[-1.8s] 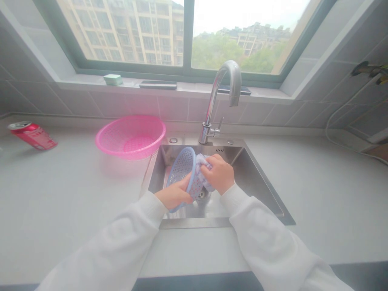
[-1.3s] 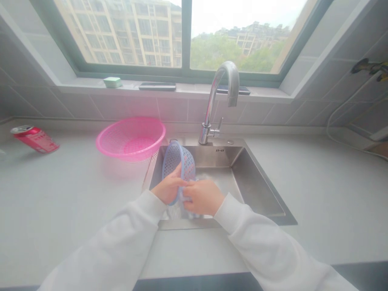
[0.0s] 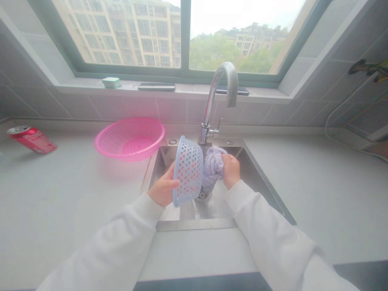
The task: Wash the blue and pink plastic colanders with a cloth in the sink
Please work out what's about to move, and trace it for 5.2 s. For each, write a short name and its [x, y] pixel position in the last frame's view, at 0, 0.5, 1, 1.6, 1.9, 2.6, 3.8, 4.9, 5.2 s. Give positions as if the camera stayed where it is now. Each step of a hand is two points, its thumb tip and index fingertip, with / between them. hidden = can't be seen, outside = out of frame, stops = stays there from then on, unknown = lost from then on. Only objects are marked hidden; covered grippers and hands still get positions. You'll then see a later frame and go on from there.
blue plastic colander: [188, 171] [190, 179] [181, 173] [184, 179] [181, 181] [179, 171] [193, 175] [185, 173] [177, 172]
lavender cloth: [213, 167] [212, 167] [194, 169] [205, 175] [200, 172] [192, 180] [214, 172] [206, 170] [198, 172]
left hand: [184, 182]/[189, 158] [189, 189]/[193, 161] [190, 192]/[196, 167] [188, 205]/[206, 181] [189, 202]/[205, 178] [186, 192]/[194, 171] [188, 200]/[199, 170] [186, 195]/[194, 162] [187, 197]/[197, 165]
right hand: [221, 155]/[220, 157] [220, 154]/[219, 158] [195, 177]/[197, 179] [205, 165]/[206, 168] [199, 170]/[201, 173] [190, 191]/[193, 190] [220, 155]/[220, 161] [210, 159]/[212, 162] [195, 173]/[194, 163]

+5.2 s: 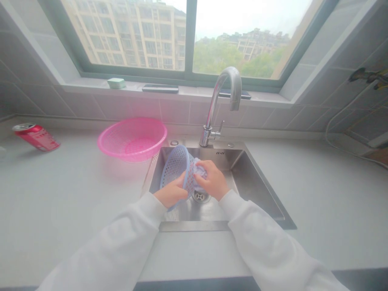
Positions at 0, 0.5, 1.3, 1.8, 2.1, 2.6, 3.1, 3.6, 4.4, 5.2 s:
blue plastic colander: [178, 173] [179, 181] [180, 171] [182, 177] [186, 180] [189, 177] [188, 181] [187, 183] [175, 175] [178, 175]
lavender cloth: [199, 174] [195, 181] [192, 187] [204, 177] [208, 179] [212, 175] [211, 175] [210, 176] [194, 167] [194, 176]
left hand: [187, 198]/[198, 167] [186, 198]/[198, 174] [186, 176]/[194, 166] [191, 206]/[205, 171] [192, 191]/[199, 168] [186, 172]/[188, 161] [189, 179]/[192, 167] [184, 185]/[189, 169] [190, 193]/[195, 161] [187, 198]/[197, 164]
right hand: [196, 175]/[195, 165] [192, 195]/[192, 194] [184, 208]/[186, 208] [209, 164]/[208, 165] [218, 160]/[216, 163] [220, 160]/[219, 163] [220, 159]/[219, 162] [221, 159]/[219, 162] [193, 176]/[192, 157] [194, 185]/[190, 176]

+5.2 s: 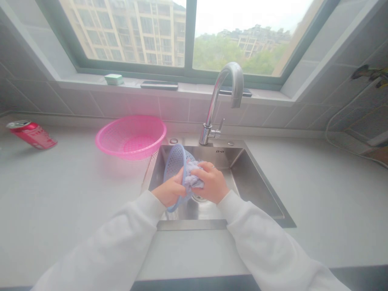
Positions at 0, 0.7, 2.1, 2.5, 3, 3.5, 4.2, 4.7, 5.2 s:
blue plastic colander: [178, 173] [185, 159] [190, 164] [191, 172] [180, 165] [184, 171] [178, 169] [183, 173] [197, 171]
lavender cloth: [194, 175] [195, 180] [214, 172] [214, 171] [187, 198] [210, 172] [190, 202] [211, 172] [220, 172]
left hand: [187, 197]/[197, 162] [186, 191]/[193, 152] [188, 185]/[188, 155] [190, 185]/[192, 159] [189, 183]/[187, 156] [198, 207]/[209, 178] [190, 191]/[195, 162] [194, 207]/[209, 178] [192, 196]/[196, 163]
right hand: [194, 183]/[190, 175] [185, 197]/[190, 197] [219, 158]/[218, 158] [219, 159]/[219, 159] [188, 202]/[189, 195] [211, 166]/[212, 160] [189, 203]/[190, 198] [211, 167]/[212, 164] [227, 156]/[226, 158]

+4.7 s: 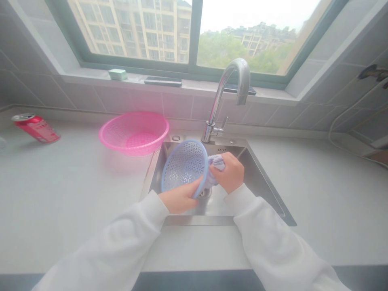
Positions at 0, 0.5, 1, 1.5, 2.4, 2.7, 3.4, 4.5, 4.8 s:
blue plastic colander: [185, 170] [200, 167] [197, 169] [195, 178] [197, 175] [193, 179] [189, 176] [190, 171] [186, 162]
lavender cloth: [213, 169] [221, 169] [220, 170] [219, 170] [220, 169] [218, 170] [203, 163] [211, 169] [195, 182]
left hand: [196, 203]/[211, 175] [195, 192]/[199, 160] [194, 173]/[198, 158] [190, 164]/[196, 160] [192, 177]/[198, 162] [188, 178]/[195, 160] [197, 195]/[204, 162] [195, 202]/[207, 166] [191, 169]/[194, 153]
right hand: [213, 164]/[214, 162] [230, 154]/[228, 156] [228, 155]/[227, 157] [227, 155]/[226, 157] [227, 155]/[225, 157] [226, 155]/[224, 157] [202, 165]/[204, 155] [208, 165]/[208, 159] [189, 194]/[191, 182]

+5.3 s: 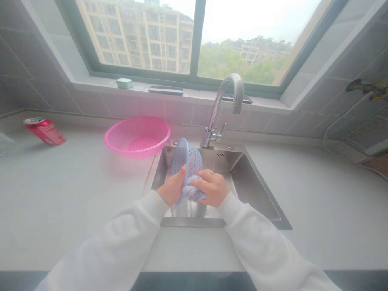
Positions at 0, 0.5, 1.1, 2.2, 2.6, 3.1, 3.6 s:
blue plastic colander: [186, 166] [189, 172] [196, 178] [184, 172] [186, 169] [202, 175] [196, 174]
lavender cloth: [194, 189] [211, 176] [218, 174] [198, 175] [199, 181] [220, 175] [220, 173]
left hand: [185, 165]/[200, 160] [202, 195]/[207, 170] [194, 188]/[197, 161] [192, 197]/[200, 165] [194, 180]/[201, 166] [200, 200]/[203, 170] [195, 185]/[201, 168]
right hand: [189, 193]/[190, 185] [210, 163]/[211, 162] [225, 156]/[224, 160] [192, 182]/[194, 178] [196, 183]/[194, 176] [223, 157]/[222, 159] [226, 157]/[225, 159]

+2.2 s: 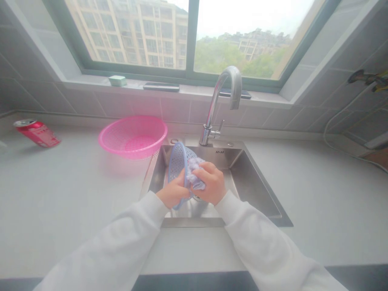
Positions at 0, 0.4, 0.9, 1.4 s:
blue plastic colander: [182, 171] [184, 168] [200, 174] [194, 173]
lavender cloth: [196, 174] [197, 180] [219, 173] [219, 171]
left hand: [191, 197]/[198, 163] [192, 179]/[199, 165] [198, 199]/[201, 169] [193, 185]/[199, 167]
right hand: [190, 181]/[192, 177] [194, 182]/[193, 175] [222, 155]/[221, 156] [225, 154]/[224, 156]

